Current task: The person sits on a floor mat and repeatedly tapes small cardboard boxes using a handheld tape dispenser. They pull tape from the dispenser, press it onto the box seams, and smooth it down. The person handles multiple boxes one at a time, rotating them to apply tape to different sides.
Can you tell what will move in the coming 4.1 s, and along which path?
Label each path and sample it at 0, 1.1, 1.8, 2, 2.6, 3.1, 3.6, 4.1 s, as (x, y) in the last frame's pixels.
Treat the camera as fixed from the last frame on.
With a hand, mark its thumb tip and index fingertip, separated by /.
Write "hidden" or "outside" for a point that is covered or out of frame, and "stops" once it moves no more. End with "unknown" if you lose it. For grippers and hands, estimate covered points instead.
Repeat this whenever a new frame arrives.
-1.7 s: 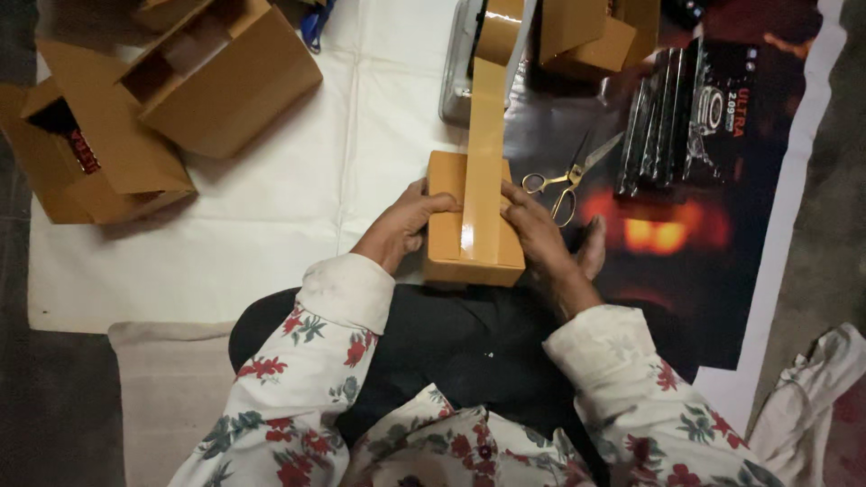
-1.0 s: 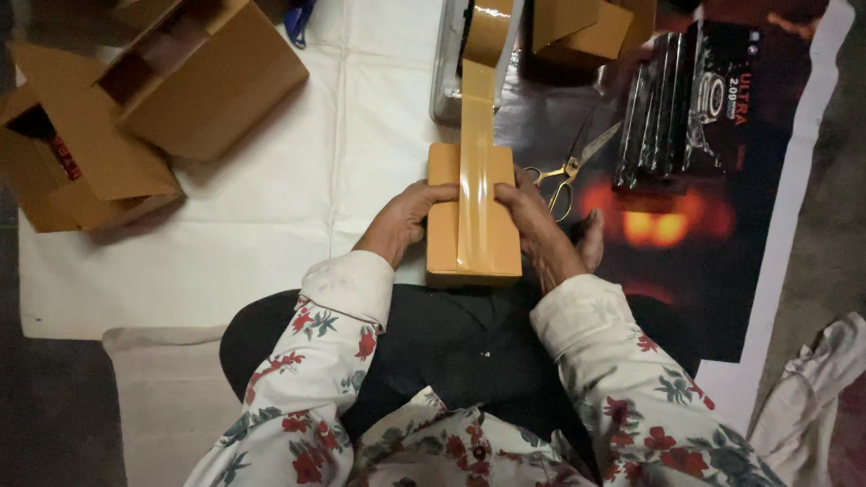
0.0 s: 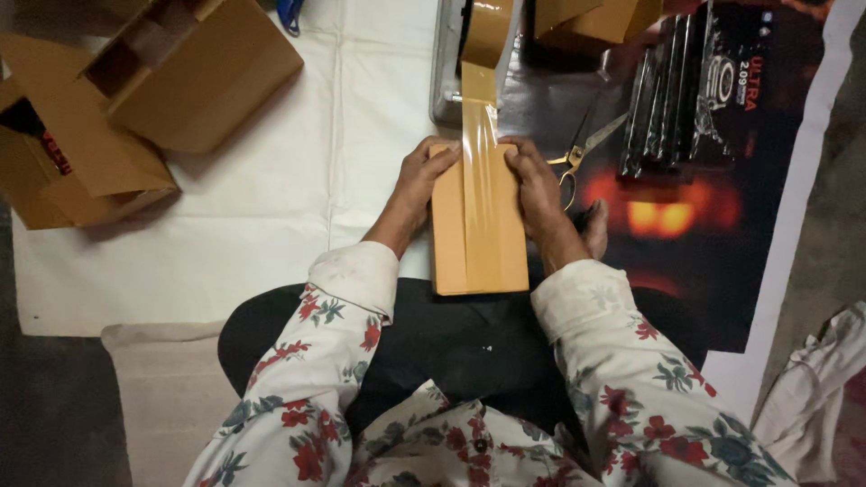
left hand: (458, 145)/(458, 147) (462, 140)/(463, 146) (456, 127)/(457, 152) (454, 125)/(457, 151) (482, 135)/(456, 150) stops
right hand: (511, 157)/(499, 144) (520, 128)/(491, 140) (531, 127)/(498, 142) (529, 127)/(497, 142) (495, 138)/(494, 148) (471, 306)/(519, 200) (461, 268)/(520, 187) (465, 168)/(532, 120)

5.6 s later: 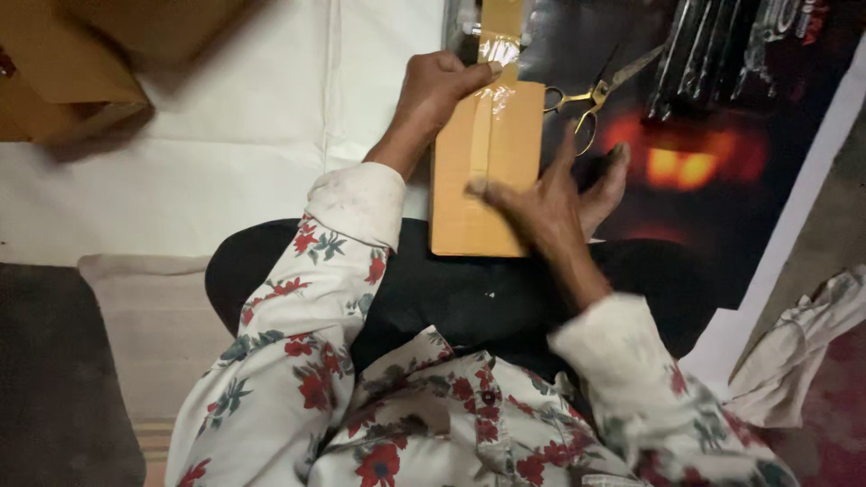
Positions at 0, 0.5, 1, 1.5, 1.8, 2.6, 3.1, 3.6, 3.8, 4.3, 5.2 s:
small brown cardboard box: (486, 170) (484, 163) (489, 165) (494, 163) (490, 150) (483, 129) (481, 142) (476, 140) (470, 142) (467, 140) (475, 127)
left hand: (494, 70)/(465, 91) (489, 65)/(463, 88) (495, 58)/(462, 84) (494, 58)/(480, 73) (497, 45)/(482, 47) outside/(491, 25) (447, 1)/(482, 50) (486, 116)/(462, 77) (488, 117)/(461, 79) (490, 110)/(466, 73) (492, 104)/(472, 64)
right hand: (487, 194)/(576, 143) (478, 188)/(558, 116) (495, 79)/(498, 89) (495, 78)/(497, 82) (495, 71)/(491, 55) (492, 61)/(527, 37) (491, 101)/(545, 64) (550, 41)/(512, 68) (509, 54)/(496, 83) (487, 61)/(487, 84) (506, 14)/(500, 39)

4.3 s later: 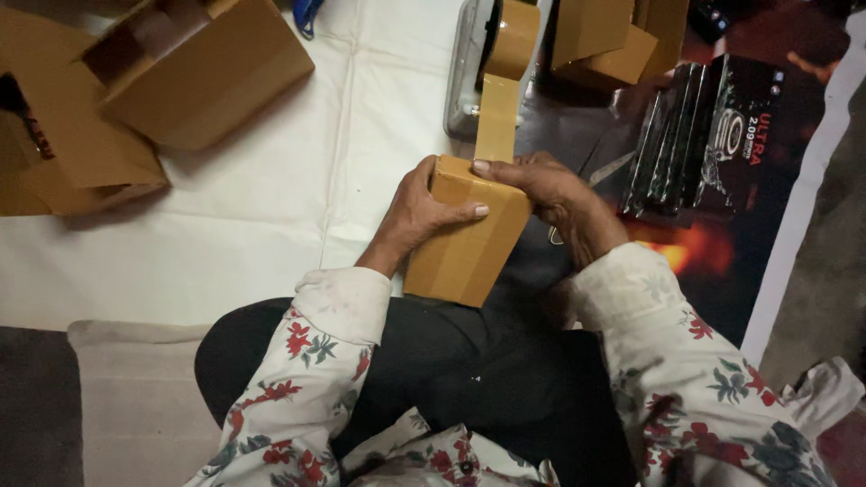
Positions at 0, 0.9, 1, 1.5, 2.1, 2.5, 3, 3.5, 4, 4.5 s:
small brown cardboard box: (461, 231) (470, 225) (472, 225) (478, 243) (480, 238) (489, 195) (487, 195) (498, 198) (501, 210) (518, 196)
left hand: (484, 210)/(461, 173) (486, 209)/(467, 169) (486, 208)/(467, 169) (478, 207)/(468, 180) (404, 92)/(499, 141) (427, 43)/(512, 90) (422, 40)/(517, 84) (411, 92)/(482, 99) (500, 214)/(492, 157) (515, 226)/(504, 167)
right hand: (480, 165)/(479, 180) (497, 127)/(491, 142) (532, 131)/(492, 170) (494, 232)/(496, 193) (493, 227)/(497, 191) (507, 182)/(505, 152) (496, 194)/(508, 151) (502, 216)/(524, 171) (616, 190)/(551, 180) (537, 163)/(501, 178)

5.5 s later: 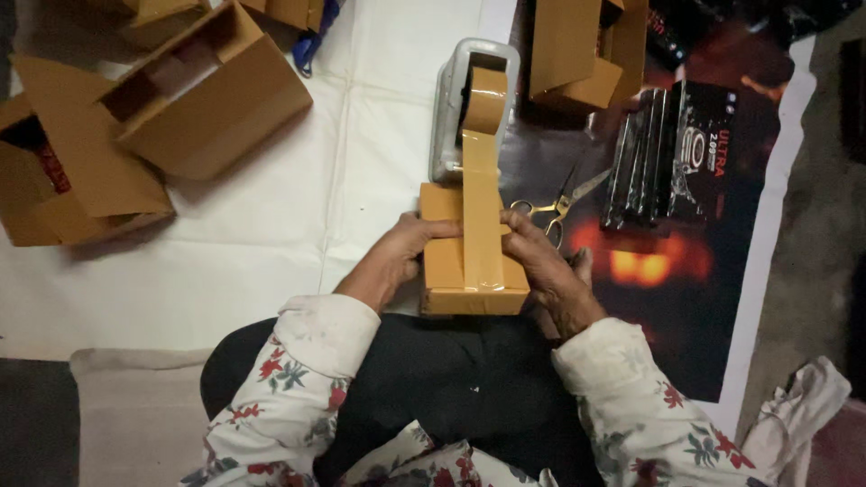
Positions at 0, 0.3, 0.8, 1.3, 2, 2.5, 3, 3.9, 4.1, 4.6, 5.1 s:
small brown cardboard box: (472, 250) (471, 252) (452, 253) (460, 266) (459, 240) stops
grey tape dispenser with brown tape roll: (474, 111) (474, 111) (474, 111) (464, 104) (446, 119) stops
left hand: (464, 222)/(462, 222) (461, 229)/(452, 224) (455, 233)/(441, 190) (462, 249)/(441, 196) (447, 223)/(417, 177) (424, 166)/(428, 164) (418, 167)/(425, 165) (418, 167)/(430, 162) (418, 167)/(428, 160) (427, 165)/(430, 169) (453, 181)/(427, 166)
right hand: (495, 238)/(486, 223) (494, 207)/(488, 200) (474, 207)/(475, 195) (479, 171)/(472, 183) (489, 195)/(485, 180) (494, 196)/(486, 176) (496, 193)/(492, 175) (499, 191)/(494, 169) (500, 192)/(494, 168) (487, 197)/(492, 174) (491, 192)/(494, 170)

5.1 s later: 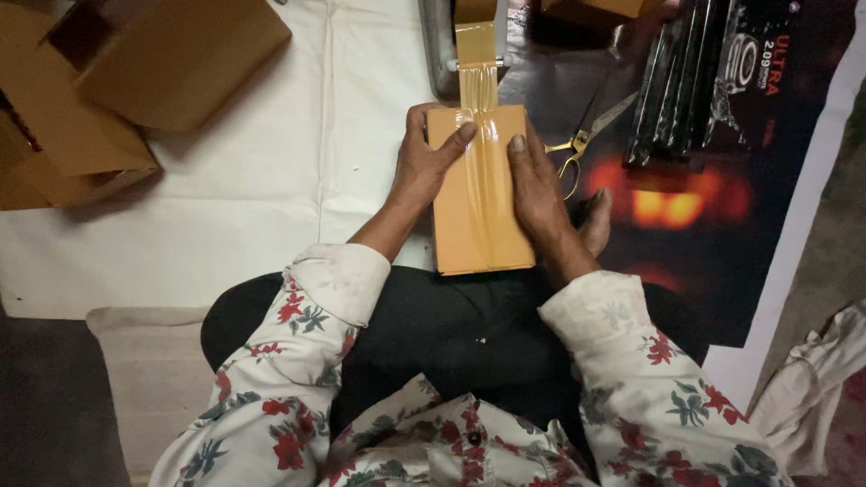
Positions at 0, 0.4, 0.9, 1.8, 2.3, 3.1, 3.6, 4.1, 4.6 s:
small brown cardboard box: (482, 191) (481, 193) (480, 192) (486, 191) (486, 188) (480, 193) (481, 187) (485, 199) (481, 209)
left hand: (473, 128)/(444, 113) (471, 126)/(446, 114) (457, 118)/(448, 113) (461, 115)/(455, 110) (456, 112)/(449, 111) (448, 114)/(446, 113) (440, 107)/(441, 110) (453, 119)/(453, 118) (468, 140)/(470, 131)
right hand: (516, 140)/(519, 115) (521, 141)/(517, 136) (483, 265)/(531, 170) (476, 96)/(534, 53) (487, 252)/(543, 141) (472, 121)/(571, 61) (493, 243)/(525, 171) (482, 140)/(506, 108) (501, 147)/(495, 131)

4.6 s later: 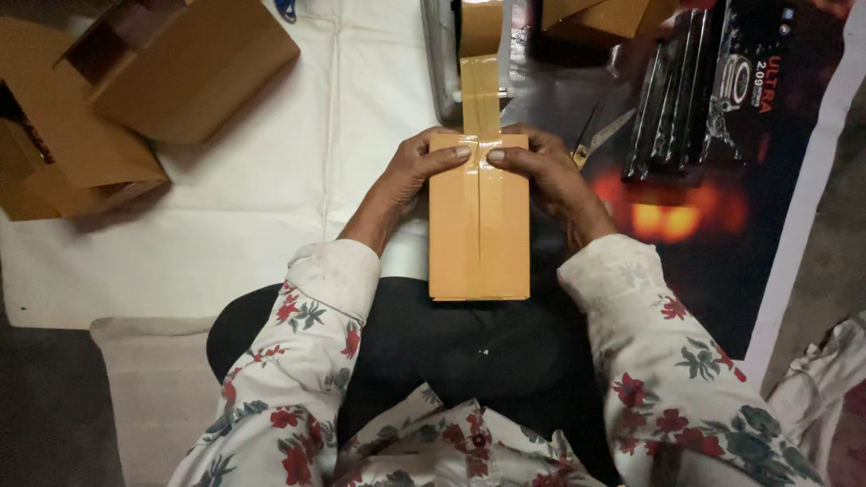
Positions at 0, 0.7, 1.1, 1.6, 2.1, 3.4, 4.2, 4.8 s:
small brown cardboard box: (479, 216) (474, 204) (472, 203) (473, 207) (477, 220) (484, 213) (515, 194) (517, 181)
left hand: (464, 149)/(467, 140) (461, 150)/(454, 126) (467, 157)/(455, 130) (471, 159)/(461, 136) (466, 128)/(469, 141) (496, 104)/(466, 127) (522, 151)/(523, 134) (522, 151)/(526, 110)
right hand: (497, 155)/(491, 141) (494, 155)/(498, 125) (496, 160)/(501, 130) (497, 160)/(501, 132) (487, 157)/(487, 139) (490, 154)/(491, 168) (518, 214)/(530, 148) (506, 235)/(524, 165)

